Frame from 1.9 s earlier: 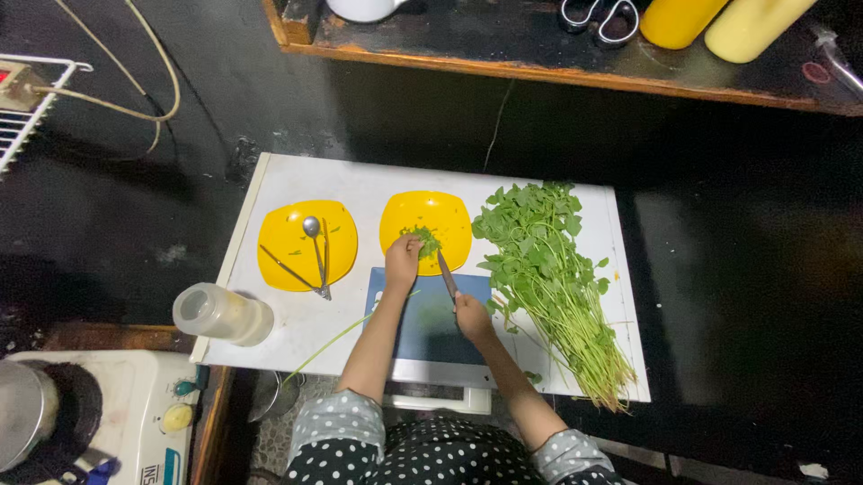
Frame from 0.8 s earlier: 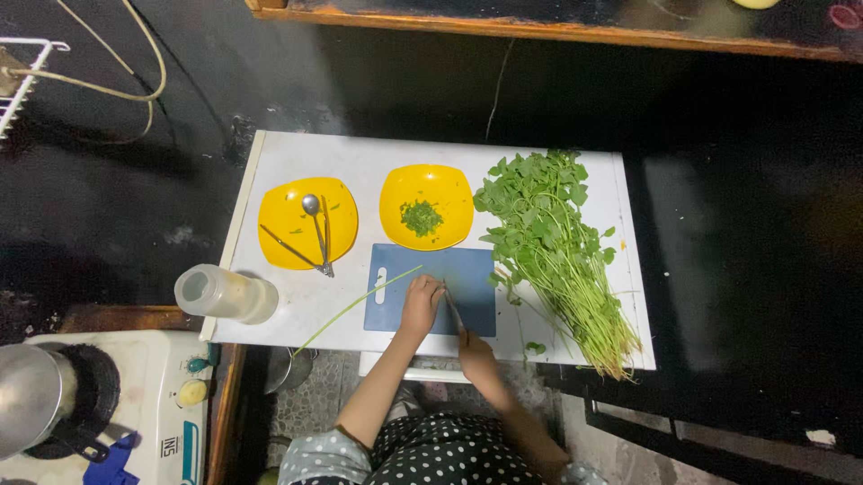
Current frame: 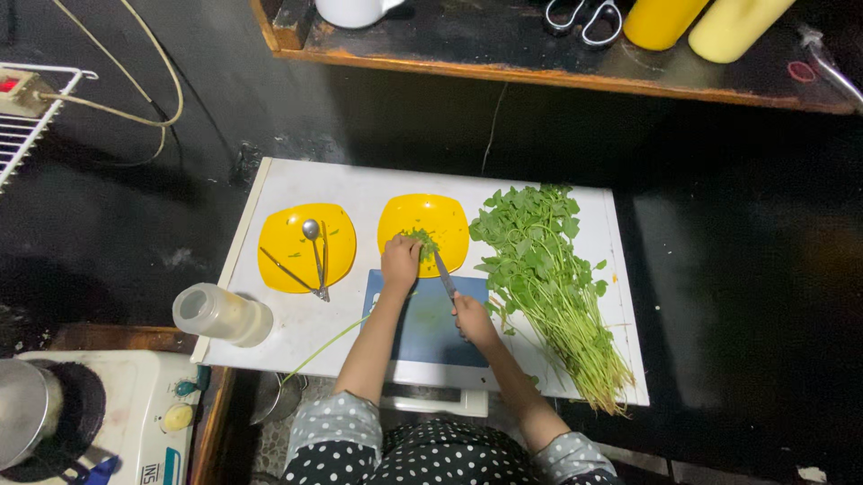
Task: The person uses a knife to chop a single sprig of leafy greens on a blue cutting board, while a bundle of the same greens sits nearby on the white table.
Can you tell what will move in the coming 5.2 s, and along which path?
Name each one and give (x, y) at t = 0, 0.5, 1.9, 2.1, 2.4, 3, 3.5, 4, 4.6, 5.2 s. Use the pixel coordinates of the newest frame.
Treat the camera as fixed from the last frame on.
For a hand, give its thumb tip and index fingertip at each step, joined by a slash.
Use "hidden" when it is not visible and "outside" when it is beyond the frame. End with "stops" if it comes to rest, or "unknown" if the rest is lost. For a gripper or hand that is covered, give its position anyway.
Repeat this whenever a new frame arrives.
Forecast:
kitchen knife with black handle: (446, 279) (445, 284) (443, 354) (450, 352) (451, 343) (444, 320) (439, 314) (442, 321) (446, 359) (444, 349)
single long green stem: (344, 331) (344, 331) (338, 344) (338, 347) (356, 345) (366, 338) (368, 338) (370, 338) (366, 339) (364, 348)
left hand: (421, 244)/(416, 245) (424, 254)/(421, 251) (389, 341)/(394, 333) (392, 345)/(395, 339) (410, 333)/(416, 328) (421, 334)/(433, 323) stops
right hand: (458, 294)/(456, 312) (456, 298)/(459, 314) (441, 379)/(450, 385) (443, 379)/(452, 385) (446, 366)/(452, 372) (440, 344)/(449, 350) (436, 337)/(445, 340) (440, 348)/(446, 348) (447, 384)/(452, 384) (442, 384)/(449, 378)

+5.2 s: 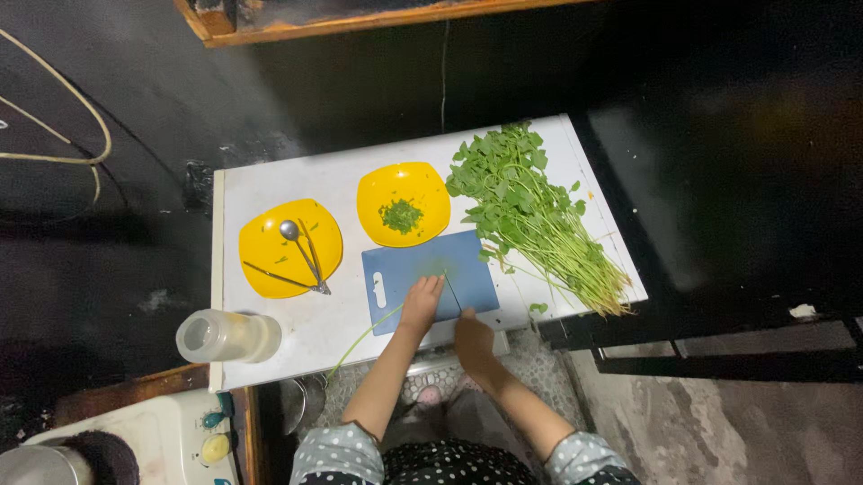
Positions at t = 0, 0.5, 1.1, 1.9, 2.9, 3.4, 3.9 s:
right hand: (464, 332)/(469, 325) (462, 313)/(465, 319) (472, 333)/(476, 331) (462, 307)/(463, 308) (462, 336)/(472, 338) (465, 337)/(472, 339) (452, 315)/(460, 320)

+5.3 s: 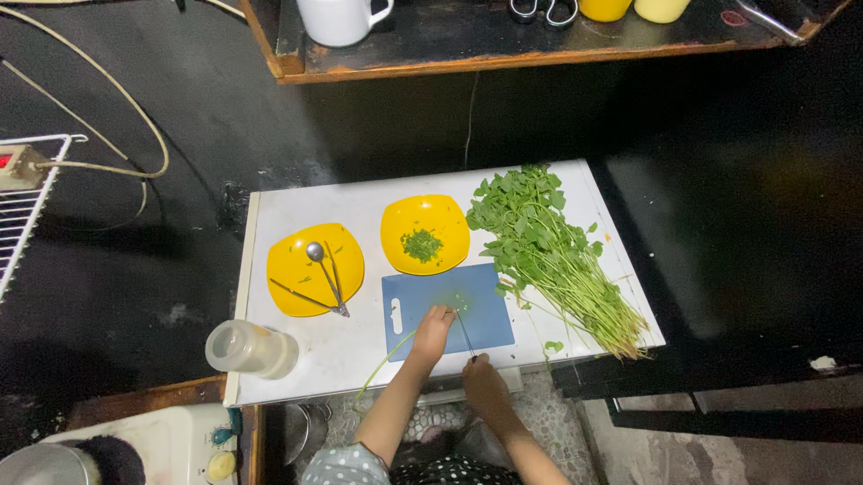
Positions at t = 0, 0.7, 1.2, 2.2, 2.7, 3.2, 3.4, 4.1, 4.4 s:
right hand: (465, 365)/(474, 366) (460, 355)/(467, 344) (469, 362)/(473, 361) (471, 361)/(479, 367) (467, 356)/(473, 359) (467, 361)/(473, 352) (474, 352)/(481, 357) stops

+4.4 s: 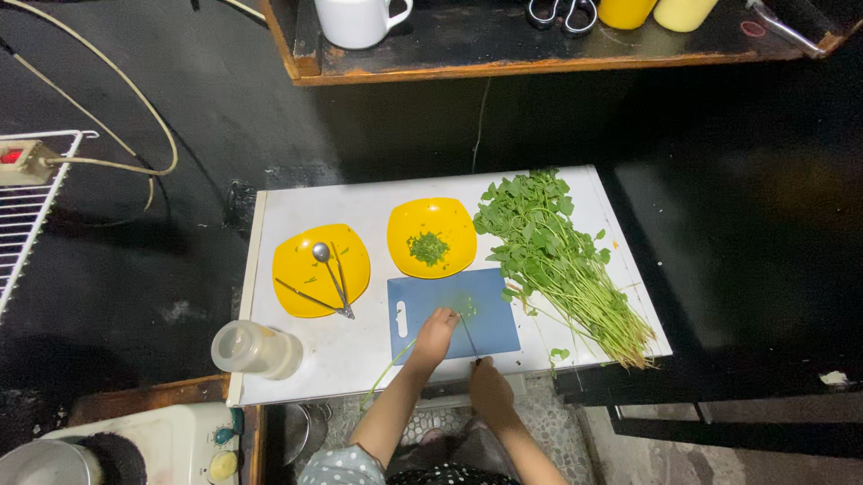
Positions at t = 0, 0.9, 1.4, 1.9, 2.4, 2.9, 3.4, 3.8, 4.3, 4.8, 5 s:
kitchen knife with black handle: (472, 342) (463, 323) (469, 339) (476, 334) (478, 340) (471, 337) (469, 336) (473, 337) (472, 325) (477, 344) (478, 345)
right hand: (475, 363)/(484, 370) (464, 342)/(472, 346) (472, 383)/(475, 362) (476, 351)/(485, 355) (481, 357)/(491, 360) (476, 357)/(482, 358) (472, 351)/(480, 356) (483, 359)/(486, 358) (484, 349)/(486, 349) (481, 365)/(491, 366) (481, 369)/(492, 373)

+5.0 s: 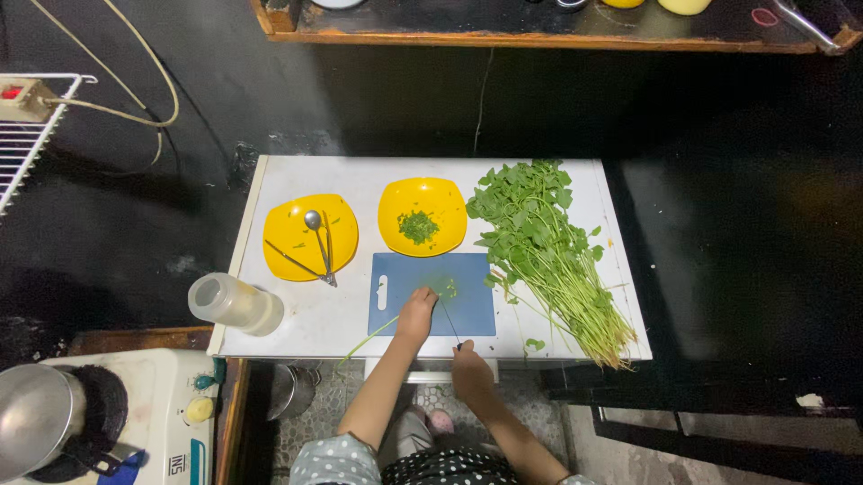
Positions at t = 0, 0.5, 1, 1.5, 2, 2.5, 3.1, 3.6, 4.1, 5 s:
kitchen knife with black handle: (453, 329) (446, 318) (450, 325) (460, 314) (453, 326) (450, 327) (440, 304) (451, 326) (451, 312) (442, 319)
right hand: (453, 352)/(463, 358) (457, 326)/(456, 342) (452, 341)/(460, 347) (461, 331)/(470, 337) (453, 347)/(465, 351) (448, 349)/(458, 352) (442, 317)/(450, 322) (452, 347)/(463, 351) (452, 328)/(462, 334) (451, 373)/(450, 326)

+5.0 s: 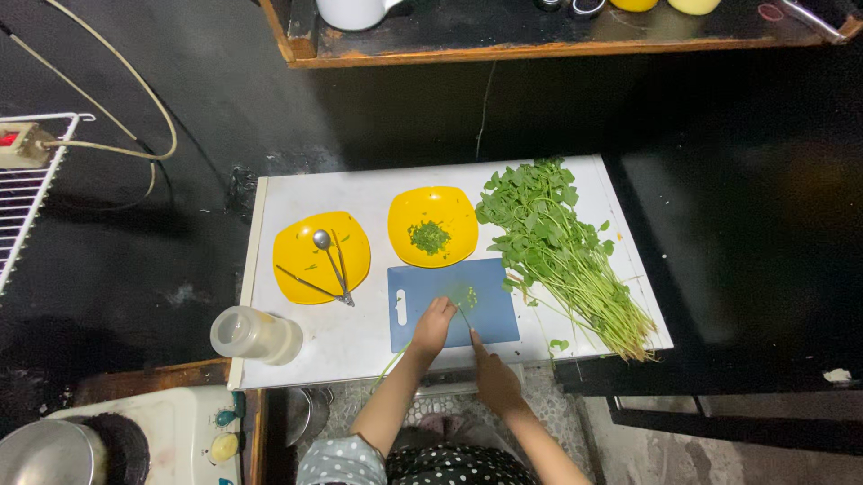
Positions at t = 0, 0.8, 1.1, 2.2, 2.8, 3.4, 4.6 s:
right hand: (484, 380)/(479, 333) (471, 379)/(471, 323) (468, 358)/(470, 321) (474, 354)/(471, 322) (470, 348)/(466, 314) (470, 356)/(464, 314) (482, 350)/(480, 315)

